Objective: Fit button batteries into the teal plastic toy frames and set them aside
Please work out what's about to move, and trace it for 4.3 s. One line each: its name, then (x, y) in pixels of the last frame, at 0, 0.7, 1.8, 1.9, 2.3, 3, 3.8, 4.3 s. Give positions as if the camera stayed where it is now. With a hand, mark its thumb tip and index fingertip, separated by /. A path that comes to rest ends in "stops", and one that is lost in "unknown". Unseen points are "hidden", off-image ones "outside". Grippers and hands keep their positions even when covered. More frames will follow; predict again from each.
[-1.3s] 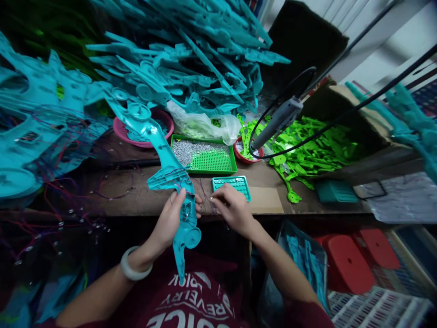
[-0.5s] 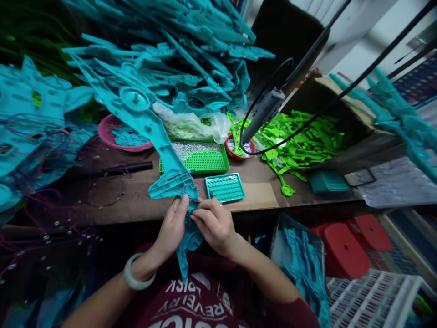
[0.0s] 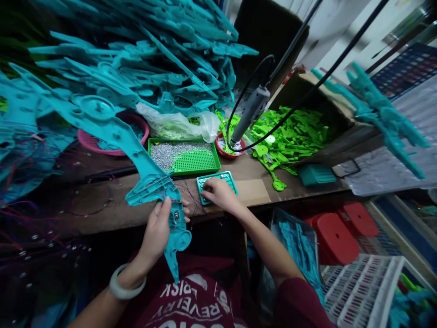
teal plastic toy frame: (153, 182) (165, 179) outside outside (8, 122) stops
teal plastic toy frame: hidden hidden hidden hidden hidden (307, 270) (353, 288) (177, 224)
right hand: (203, 191)/(205, 190) (180, 215)/(175, 214) (195, 251)/(193, 245) (195, 278)/(189, 272) unknown

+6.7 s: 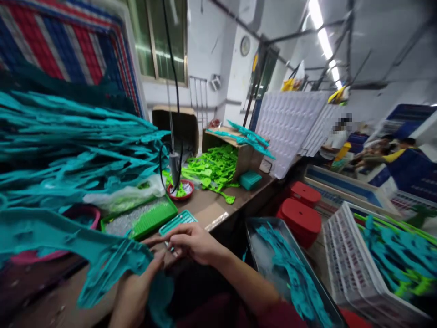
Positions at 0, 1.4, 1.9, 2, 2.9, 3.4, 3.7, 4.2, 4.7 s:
teal plastic toy frame: (116, 258) (116, 284) (139, 263) (140, 261) (151, 251) (151, 251) (148, 252) (142, 257) (144, 251)
right hand: (169, 241)/(167, 241) (160, 278)/(163, 284) (157, 277)/(157, 283) (157, 274)/(156, 278) (164, 263)/(162, 267) (157, 260)/(157, 257) (152, 251)/(152, 253) (148, 251)/(148, 255) (146, 236)/(148, 238)

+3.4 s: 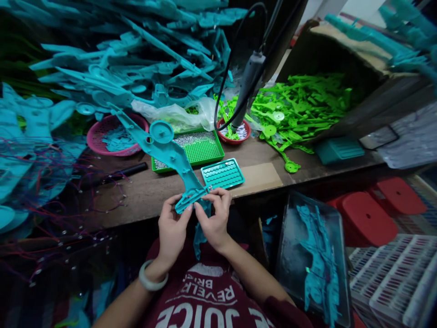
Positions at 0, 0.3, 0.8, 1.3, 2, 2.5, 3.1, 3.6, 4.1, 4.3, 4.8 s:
teal plastic toy frame: (192, 190) (189, 189) (182, 191) (185, 186) (185, 193) (173, 200) (143, 183) (152, 172) (145, 175) (148, 174) (156, 173)
left hand: (191, 205)/(183, 197) (189, 205)/(181, 199) (184, 206)/(176, 199) (189, 199)/(185, 193) (200, 208)/(201, 210) (191, 227)/(192, 223) (179, 207)/(175, 205) (180, 199)/(176, 195) (179, 203)/(174, 197) (178, 205)/(177, 196) (185, 211)/(181, 188)
right hand: (196, 202)/(197, 199) (194, 193)/(193, 195) (189, 191)/(188, 194) (189, 175)/(191, 177) (236, 159)/(239, 162) (232, 208)/(230, 210) (211, 184)/(210, 186) (228, 163)/(229, 166) (232, 163)/(229, 165) (231, 163)/(228, 165) (181, 213)/(182, 214)

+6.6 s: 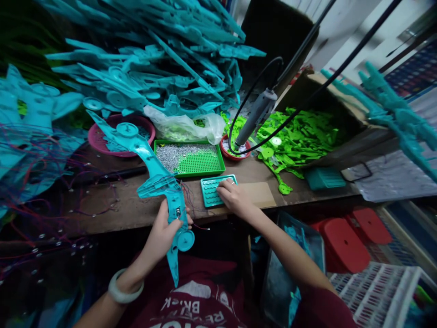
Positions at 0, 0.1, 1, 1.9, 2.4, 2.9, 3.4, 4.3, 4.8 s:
teal plastic toy frame: (160, 180) (160, 180) (172, 184) hidden hidden hidden hidden hidden hidden
teal plastic toy frame: hidden hidden hidden hidden hidden (310, 272) (295, 280) (271, 232) (249, 221)
left hand: (184, 218)/(181, 203) (185, 218)/(182, 203) (192, 235)/(192, 202) unknown
right hand: (219, 190)/(216, 193) (219, 190)/(216, 190) (193, 222)/(190, 225) (206, 218)/(210, 223) (270, 218)/(268, 218) (297, 293)/(308, 293) (309, 292)/(313, 295) (273, 274)/(290, 259) (237, 207)/(247, 187)

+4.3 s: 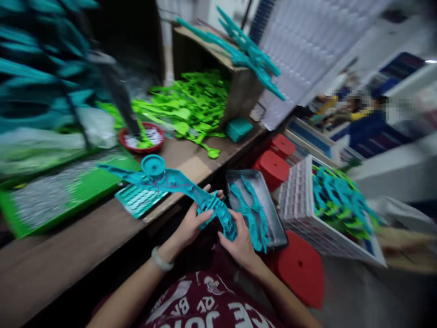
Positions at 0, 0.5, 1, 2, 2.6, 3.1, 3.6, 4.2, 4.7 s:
teal plastic toy frame: (205, 200) (167, 210) (152, 224) (114, 260) (130, 255) (108, 270) (95, 290) (49, 278) (79, 262)
left hand: (212, 211)/(210, 189) (187, 228)/(188, 203) outside (138, 247)/(151, 240) (140, 249)/(147, 242) (103, 256)/(100, 254) unknown
right hand: (222, 230)/(228, 210) (141, 207)/(145, 180) unknown

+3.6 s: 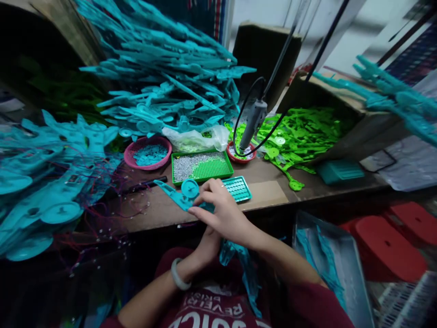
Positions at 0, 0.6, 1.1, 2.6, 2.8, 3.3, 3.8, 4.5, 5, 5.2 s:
teal plastic toy frame: (225, 232) (193, 210) (207, 211) (211, 208) (214, 207) (215, 206) (215, 204) (214, 204) (216, 202) (219, 203)
right hand: (188, 210)/(193, 207) (301, 194)/(301, 187) (228, 206)/(224, 209) (223, 220)/(222, 222) (226, 221)/(224, 223) (226, 219)/(224, 220) (225, 218)/(225, 221) (219, 210)/(222, 208) (225, 199)/(224, 201) (224, 192)/(224, 195)

